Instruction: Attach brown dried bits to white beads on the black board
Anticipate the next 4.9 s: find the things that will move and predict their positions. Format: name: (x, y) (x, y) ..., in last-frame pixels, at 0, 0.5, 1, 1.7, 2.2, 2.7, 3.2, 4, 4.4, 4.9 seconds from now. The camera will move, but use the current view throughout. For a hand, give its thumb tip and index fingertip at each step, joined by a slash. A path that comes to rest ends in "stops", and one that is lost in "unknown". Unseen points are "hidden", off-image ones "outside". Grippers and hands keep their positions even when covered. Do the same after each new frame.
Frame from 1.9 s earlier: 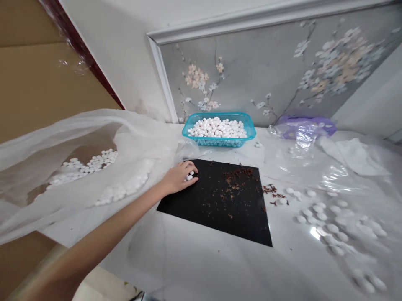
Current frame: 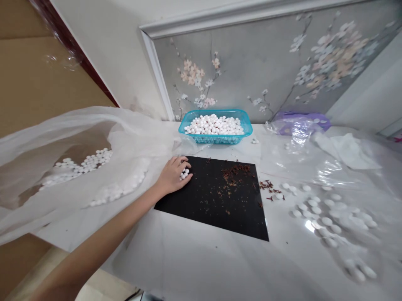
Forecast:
white bead: hidden hidden hidden hidden (194, 168) (204, 176) (206, 178) (207, 181) stops
handful of white beads: (185, 174) (185, 170) (181, 168) (182, 171) (182, 173) (174, 175) stops
left hand: (191, 174)/(191, 169) (192, 171)/(193, 167) (189, 169)/(189, 167) (189, 170)/(189, 170) (193, 173)/(194, 167) (204, 181)/(204, 176) (204, 182)/(206, 178) (207, 188)/(207, 180) (207, 188)/(206, 182) (207, 190)/(206, 184)

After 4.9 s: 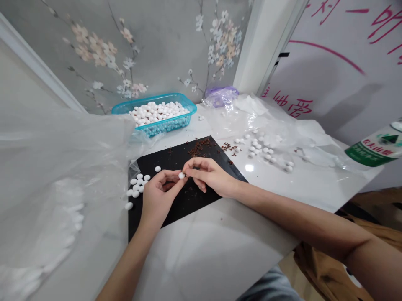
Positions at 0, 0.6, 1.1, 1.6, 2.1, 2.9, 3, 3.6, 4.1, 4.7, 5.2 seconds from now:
white bead: hidden hidden hidden hidden hidden hidden hidden (175, 169) (199, 189) stops
left hand: (187, 179)/(182, 175) (186, 180)/(183, 177) (187, 181)/(184, 178) (187, 183)/(183, 181) (187, 181)/(182, 181) (175, 179)/(166, 163) (164, 175)/(159, 163) (176, 171)/(175, 163) (181, 176)/(180, 173) (228, 204)/(225, 196) (226, 204)/(227, 197)
right hand: (183, 170)/(186, 174) (183, 171)/(185, 174) (182, 174)/(186, 173) (179, 180)/(188, 174) (180, 175)/(190, 172) (233, 158)/(229, 162) (230, 155)/(227, 159) (198, 153)/(200, 157) (190, 165)/(193, 169) (211, 146)/(212, 151) (217, 140)/(217, 146)

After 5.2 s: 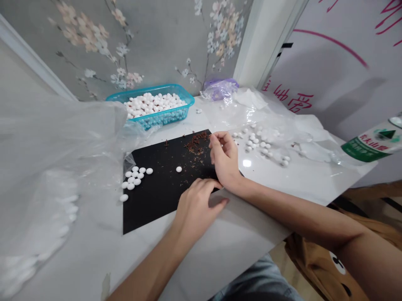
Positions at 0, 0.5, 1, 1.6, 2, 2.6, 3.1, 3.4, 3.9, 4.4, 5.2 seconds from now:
white bead: (193, 180) (194, 177) (194, 175) (180, 171) stops
left hand: (220, 197)/(221, 191) (219, 191)/(218, 193) (198, 178)/(196, 174) (186, 173)/(181, 170) (185, 172)/(178, 169) (186, 173)/(180, 171) (186, 173)/(180, 171) (185, 175)/(180, 172) (184, 175)/(179, 173) (184, 175)/(179, 173) (184, 172)/(179, 169)
right hand: (213, 133)/(213, 140) (211, 135)/(211, 141) (208, 137)/(209, 142) (187, 158)/(191, 164) (181, 165)/(187, 170) (179, 167)/(186, 173) (181, 168)/(186, 174) (181, 170)/(184, 175) (179, 172)/(184, 174) stops

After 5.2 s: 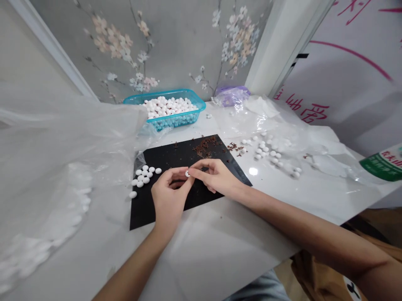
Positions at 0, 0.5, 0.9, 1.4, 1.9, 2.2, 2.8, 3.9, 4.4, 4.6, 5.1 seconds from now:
white bead: (187, 174) (190, 175) (193, 171) (193, 172) (183, 169) (194, 177) (194, 178) (199, 173) stops
white bead: hidden hidden hidden hidden hidden hidden hidden (173, 165) (193, 171) stops
left hand: (193, 173)/(188, 171) (193, 175)/(190, 175) (194, 176)/(192, 175) (197, 176)/(193, 174) (189, 170)/(181, 169) (196, 178)/(195, 176) (195, 179)/(197, 176) (174, 168)/(176, 164) (195, 173)/(194, 168) (196, 173)/(194, 168) (192, 172)/(191, 167)
right hand: (187, 170)/(189, 176) (189, 169)/(192, 182) (186, 178)/(193, 179) (193, 176)/(195, 175) (241, 149)/(242, 150) (215, 150)/(209, 148) (212, 152)/(210, 155) (208, 157)/(206, 162) (201, 167)/(199, 170) (202, 167)/(199, 171) (196, 174)/(195, 170)

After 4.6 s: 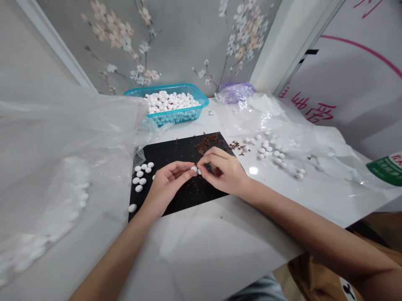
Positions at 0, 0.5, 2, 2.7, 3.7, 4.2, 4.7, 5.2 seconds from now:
white bead: (133, 208) (133, 208) (133, 208) (141, 198) (194, 170) (191, 169) (191, 170) (184, 163)
left hand: (196, 172)/(194, 166) (192, 170)/(192, 165) (184, 171)/(184, 161) (146, 197)/(139, 199) (195, 173)/(193, 169) (193, 172)/(191, 168) (191, 173)/(190, 169) (182, 164)/(181, 162)
right hand: (203, 165)/(200, 170) (197, 172)/(196, 169) (206, 153)/(200, 151) (211, 150)/(209, 153) (201, 163)/(199, 167) (197, 172)/(196, 168) (196, 171)/(192, 172) (223, 148)/(222, 147)

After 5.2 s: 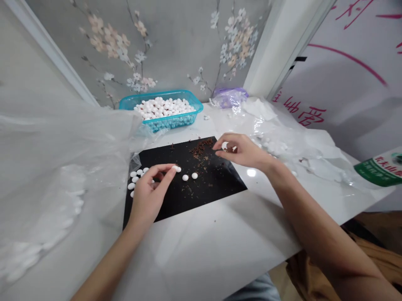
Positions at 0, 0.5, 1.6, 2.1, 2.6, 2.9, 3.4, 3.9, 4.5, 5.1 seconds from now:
white bead: (178, 169) (171, 175) hidden hidden hidden hidden (172, 175) (172, 175) hidden hidden
white bead: hidden hidden (187, 177) (188, 179) (186, 178) (186, 179) (188, 180) (187, 180) (177, 173) (170, 176)
left hand: (176, 170)/(176, 168) (171, 177)/(170, 178) (189, 181)/(187, 174) (191, 184)/(190, 179) (189, 182)/(188, 177) (190, 181)/(188, 178) (190, 183)/(190, 178) (188, 182)/(178, 168) (178, 174)/(178, 171) (173, 179)/(175, 172)
right hand: (216, 153)/(215, 153) (225, 160)/(222, 164) (199, 161)/(199, 163) (191, 171)/(192, 174) (192, 177)/(189, 176) (190, 181)/(189, 176) (190, 183)/(189, 179) (189, 183)/(188, 182) (213, 150)/(208, 147) (206, 157)/(204, 158)

